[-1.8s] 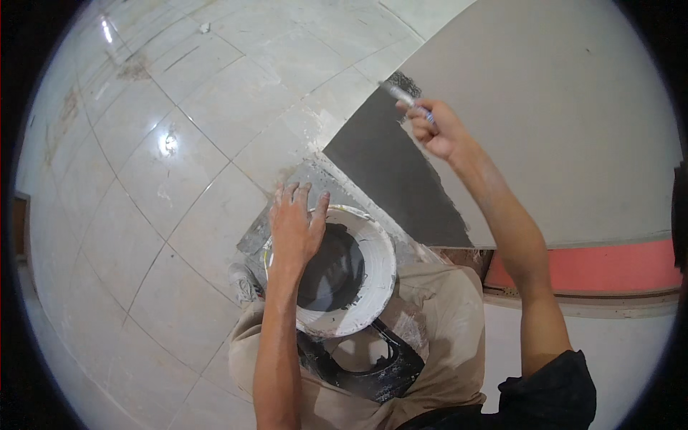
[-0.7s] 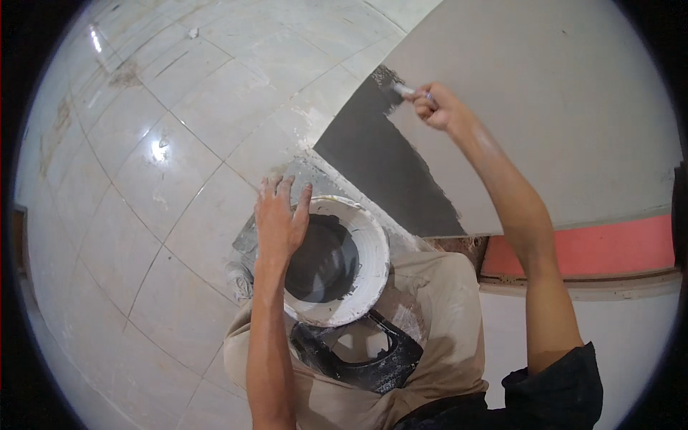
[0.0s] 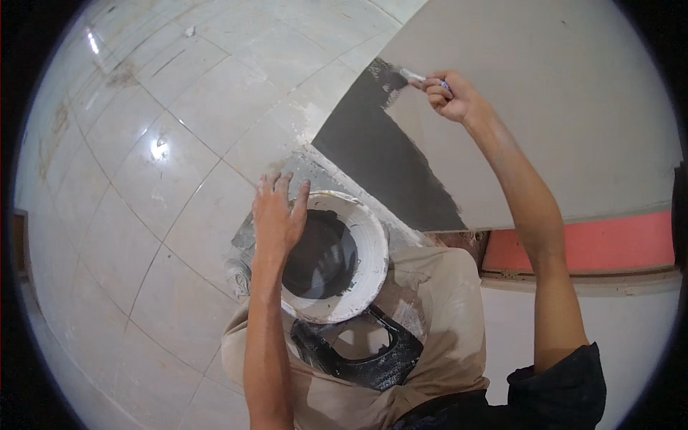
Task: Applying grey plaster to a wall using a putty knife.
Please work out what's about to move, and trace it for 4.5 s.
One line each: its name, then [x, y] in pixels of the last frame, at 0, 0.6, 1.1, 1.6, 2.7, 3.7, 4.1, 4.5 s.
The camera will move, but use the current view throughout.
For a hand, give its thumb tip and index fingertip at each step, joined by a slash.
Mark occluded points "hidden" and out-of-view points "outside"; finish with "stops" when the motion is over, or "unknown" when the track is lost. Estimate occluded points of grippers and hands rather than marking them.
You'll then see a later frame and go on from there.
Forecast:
paintbrush with white and blue handle: [415, 77] [357, 251] [319, 244] [362, 243] [359, 286] stops
left hand: [304, 186]/[287, 174] [287, 213]/[267, 194] [291, 217]/[268, 195] [291, 211]/[267, 192] [291, 222]/[258, 192] stops
right hand: [427, 82]/[411, 86] [378, 261]/[380, 262] [330, 253]/[326, 241] [375, 261]/[374, 247] [373, 301]/[373, 304] [376, 301]/[378, 296] stops

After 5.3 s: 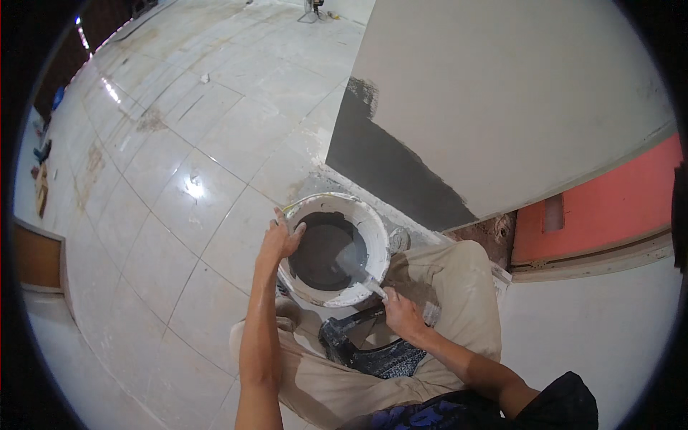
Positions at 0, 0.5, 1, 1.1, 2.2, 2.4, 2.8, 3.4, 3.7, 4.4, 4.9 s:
paintbrush with white and blue handle: [368, 281] [365, 277] [372, 282] [370, 281] [374, 267] [370, 277] [370, 279] [363, 273] [367, 277] [364, 224] [351, 116]
right hand: [385, 300]/[387, 291] [384, 297]/[384, 287] [391, 302]/[390, 293] [391, 301]/[391, 291] [387, 286]/[388, 280] [381, 294]/[384, 291] [384, 297]/[388, 297] [379, 290]/[382, 285] [383, 292]/[384, 289] [366, 238]/[359, 246] [346, 122]/[343, 124]

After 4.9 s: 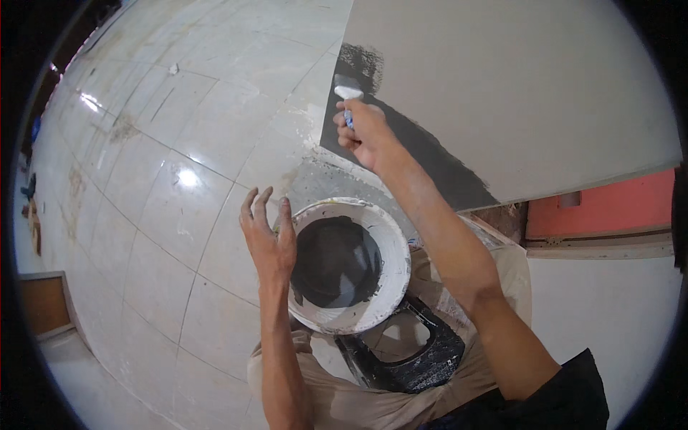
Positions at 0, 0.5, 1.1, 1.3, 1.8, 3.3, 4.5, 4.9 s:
paintbrush with white and blue handle: [348, 96] [344, 74] [341, 87] [351, 54] [342, 97] [368, 94] [354, 101] [360, 93]
left hand: [284, 202]/[269, 190] [285, 209]/[273, 199] [283, 207]/[274, 198] [283, 207]/[274, 198] [284, 207]/[275, 197] [289, 205]/[278, 196] stops
right hand: [342, 104]/[338, 108] [343, 75]/[341, 76] [342, 91]/[338, 93] [353, 61]/[345, 64] [344, 100]/[340, 102] [375, 93]/[367, 98] [354, 102]/[351, 107] [359, 103]/[358, 107]

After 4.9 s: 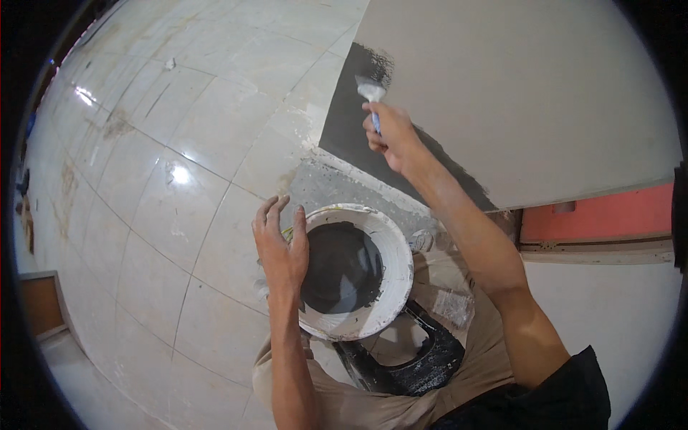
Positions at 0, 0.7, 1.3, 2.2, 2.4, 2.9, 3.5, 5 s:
paintbrush with white and blue handle: [372, 96] [368, 98] [345, 81] [372, 57] [352, 101] [350, 94] [352, 105] [368, 105]
left hand: [300, 209]/[287, 198] [302, 204]/[288, 194] [309, 202]/[294, 189] [307, 200]/[293, 189] [311, 201]/[297, 189] [311, 200]/[296, 189] [313, 197]/[298, 186] [307, 199]/[294, 188]
right hand: [370, 105]/[368, 110] [371, 106]/[367, 112] [350, 79]/[346, 79] [378, 67]/[374, 71] [359, 104]/[353, 110] [355, 93]/[351, 95] [355, 103]/[349, 110] [381, 116]/[373, 121]

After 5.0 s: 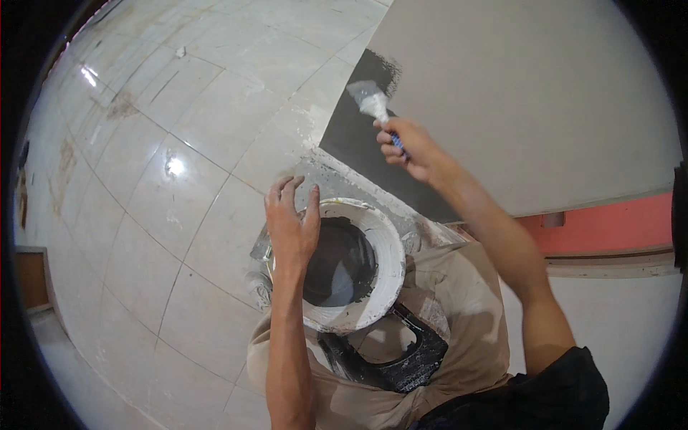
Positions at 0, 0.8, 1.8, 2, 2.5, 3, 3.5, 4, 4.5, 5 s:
paintbrush with white and blue handle: [375, 107] [397, 89] [374, 134] [377, 126] [379, 123] [397, 85] [376, 108] [393, 83] [378, 75] [353, 103]
right hand: [386, 119]/[379, 123] [403, 101]/[394, 103] [381, 143]/[375, 147] [377, 134]/[374, 136] [382, 129]/[378, 133] [404, 93]/[399, 97] [384, 114]/[376, 118] [402, 88]/[389, 93] [386, 75]/[383, 72] [364, 103]/[359, 104]

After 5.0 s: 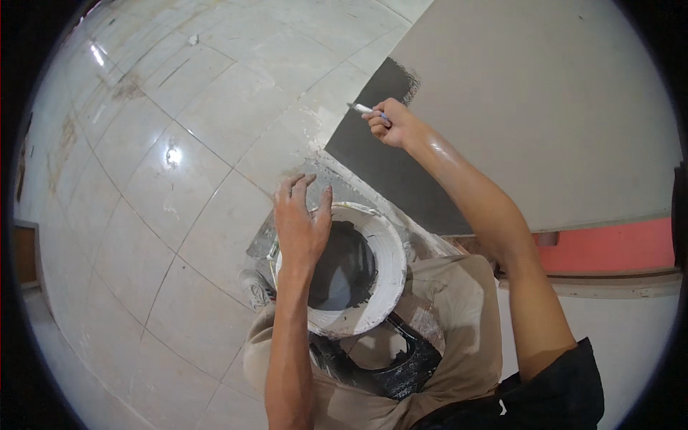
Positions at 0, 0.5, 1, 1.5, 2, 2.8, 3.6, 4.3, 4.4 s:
paintbrush with white and blue handle: [364, 110] [399, 63] [364, 122] [377, 127] [408, 86] [413, 86] [385, 139] [395, 121] [397, 111]
right hand: [375, 110]/[371, 111] [410, 69]/[398, 68] [377, 122]/[373, 120] [386, 129]/[380, 132] [418, 90]/[408, 92] [425, 88]/[412, 91] [387, 149]/[385, 149] [397, 130]/[393, 128] [403, 126]/[398, 124]

